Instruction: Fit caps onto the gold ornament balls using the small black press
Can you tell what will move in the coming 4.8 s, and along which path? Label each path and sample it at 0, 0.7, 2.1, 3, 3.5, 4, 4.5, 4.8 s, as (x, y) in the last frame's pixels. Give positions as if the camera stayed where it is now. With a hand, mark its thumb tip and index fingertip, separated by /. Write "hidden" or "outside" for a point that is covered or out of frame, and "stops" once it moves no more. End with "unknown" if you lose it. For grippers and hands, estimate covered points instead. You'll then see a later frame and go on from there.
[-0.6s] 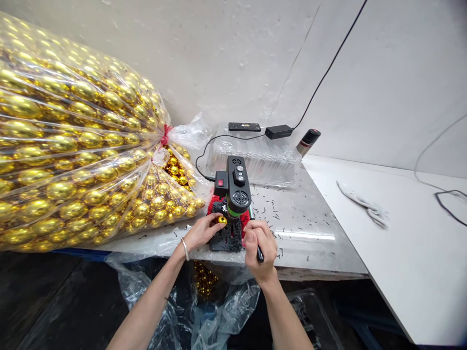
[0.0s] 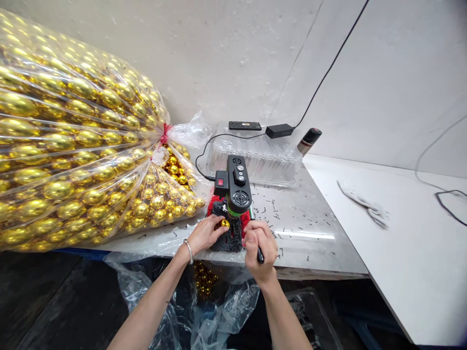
black press lever handle: (260, 255) (257, 256) (262, 252) (261, 253) (268, 244) (261, 254) (244, 255) (262, 256)
gold ornament ball: (225, 225) (229, 226) (219, 287) hidden hidden hidden hidden hidden
gold ornament ball: hidden hidden (201, 308) (214, 228) (222, 222) (227, 226) stops
left hand: (227, 227)/(227, 220) (230, 229)/(227, 224) (218, 275)/(218, 291) (213, 223)/(214, 221) (227, 224)/(224, 216) (233, 230)/(230, 220) stops
right hand: (250, 234)/(244, 245) (249, 238)/(241, 245) (253, 230)/(248, 245) (252, 232)/(245, 243) (256, 221)/(251, 237) (252, 233)/(245, 243) (243, 243)/(236, 248) (255, 233)/(247, 248)

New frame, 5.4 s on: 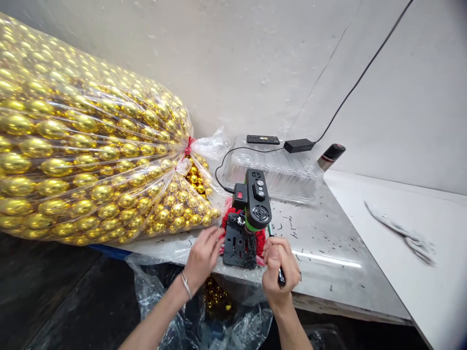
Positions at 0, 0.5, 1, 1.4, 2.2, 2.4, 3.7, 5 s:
black press lever handle: (281, 278) (280, 277) (280, 276) (280, 277) (279, 277) (280, 278) (287, 273) (289, 270)
gold ornament ball: hidden hidden hidden (216, 223) (240, 237) (243, 240) (234, 261) hidden
gold ornament ball: hidden hidden hidden (206, 239) hidden hidden hidden (235, 235)
left hand: (223, 242)/(227, 233) (208, 198)/(206, 188) (213, 185)/(212, 180) (214, 219)/(219, 216) (242, 242)/(241, 230) (245, 245)/(244, 234) (239, 264)/(237, 258) (241, 237)/(237, 226)
right hand: (273, 251)/(266, 267) (271, 251)/(264, 263) (271, 251)/(266, 266) (272, 251)/(265, 266) (271, 252)/(263, 265) (271, 252)/(263, 263) (277, 246)/(269, 262) (277, 243)/(271, 259)

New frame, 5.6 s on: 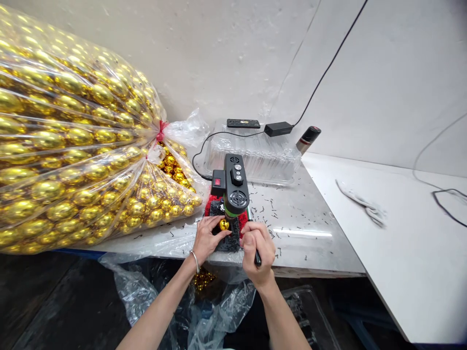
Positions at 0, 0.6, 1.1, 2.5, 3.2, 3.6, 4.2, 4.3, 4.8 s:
black press lever handle: (257, 258) (242, 256) (259, 257) (255, 259) (259, 257) (260, 256) (250, 259) stops
gold ornament ball: (224, 225) (225, 226) (225, 270) hidden hidden hidden hidden hidden hidden
gold ornament ball: hidden hidden hidden hidden (215, 226) (222, 226) stops
left hand: (228, 229)/(225, 217) (228, 230)/(226, 219) (232, 285)/(230, 256) (188, 178)/(187, 168) (219, 227)/(212, 221) (224, 229)/(222, 219) (228, 230)/(225, 220) stops
right hand: (248, 236)/(241, 247) (241, 244)/(233, 249) (252, 233)/(244, 245) (247, 237)/(239, 249) (250, 233)/(242, 246) (250, 232)/(244, 244) (245, 243)/(237, 248) stops

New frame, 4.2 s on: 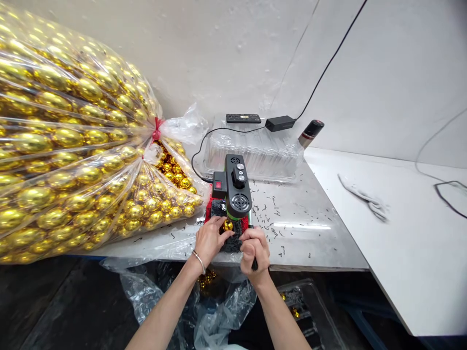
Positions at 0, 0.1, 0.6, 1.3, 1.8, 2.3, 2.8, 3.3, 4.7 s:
black press lever handle: (255, 262) (254, 263) (252, 264) (265, 259) (263, 260) (262, 260) (262, 261) (257, 262) (269, 256)
gold ornament ball: hidden hidden hidden (201, 307) (206, 247) (219, 225) (226, 225) (227, 226) (219, 253)
left hand: (231, 230)/(227, 220) (230, 230)/(227, 220) (231, 229)/(228, 220) (209, 288)/(213, 288) (206, 241)/(210, 240) (223, 228)/(221, 219) (227, 228)/(226, 218) (230, 232)/(228, 219) (222, 261)/(223, 243)
right hand: (250, 246)/(241, 251) (250, 246)/(241, 251) (250, 244)/(241, 252) (256, 234)/(248, 249) (255, 237)/(246, 250) (253, 238)/(246, 252) (252, 238)/(247, 252) (250, 243)/(243, 251) (258, 228)/(254, 248)

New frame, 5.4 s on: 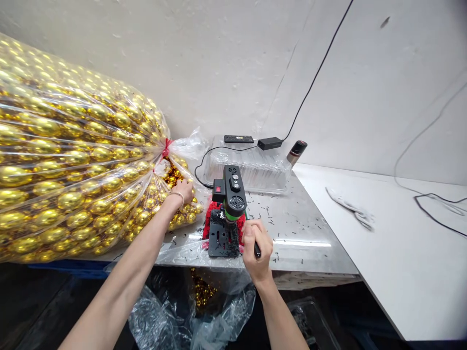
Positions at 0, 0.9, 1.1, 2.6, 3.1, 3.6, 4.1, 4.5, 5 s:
black press lever handle: (257, 250) (255, 251) (255, 251) (254, 253) (254, 254) (255, 254) (255, 255) (248, 259) (242, 258)
left hand: (193, 194)/(191, 188) (196, 205)/(192, 195) (195, 201)/(195, 194) (225, 233)/(222, 225) (226, 233)/(223, 224) (224, 233)/(222, 223) (229, 237)/(226, 227) stops
right hand: (248, 230)/(243, 243) (247, 232)/(243, 245) (246, 232)/(242, 244) (247, 235)/(242, 247) (246, 236)/(240, 246) (246, 235)/(241, 247) (246, 237)/(239, 245) (243, 243)/(237, 250) (240, 245)/(234, 251)

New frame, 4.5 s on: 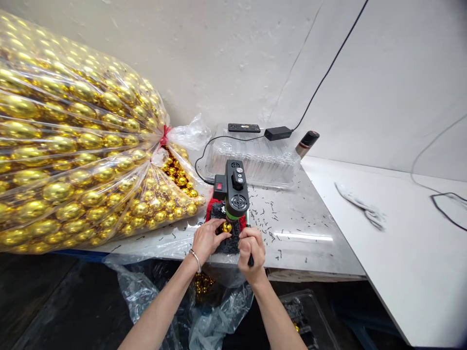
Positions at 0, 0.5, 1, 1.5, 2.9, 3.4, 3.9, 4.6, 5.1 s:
black press lever handle: (250, 260) (243, 258) (262, 253) (258, 256) (257, 258) (251, 259) (242, 257) (261, 254) (259, 254)
gold ornament ball: (227, 227) (227, 228) (222, 239) hidden hidden hidden hidden hidden hidden
gold ornament ball: hidden hidden hidden (205, 300) (224, 228) (227, 228) (226, 228) (218, 292) hidden
left hand: (230, 233)/(228, 222) (229, 232)/(227, 222) (226, 246)/(223, 235) (211, 291)/(212, 284) (227, 232)/(225, 221) (229, 233)/(227, 221) (229, 233)/(227, 221) (218, 300)/(219, 275) (189, 184)/(188, 177)
right hand: (246, 243)/(238, 250) (241, 244)/(235, 250) (254, 230)/(248, 244) (251, 234)/(245, 246) (249, 236)/(243, 247) (245, 243)/(239, 249) (242, 244)/(235, 250) (252, 232)/(247, 247) (250, 233)/(245, 247)

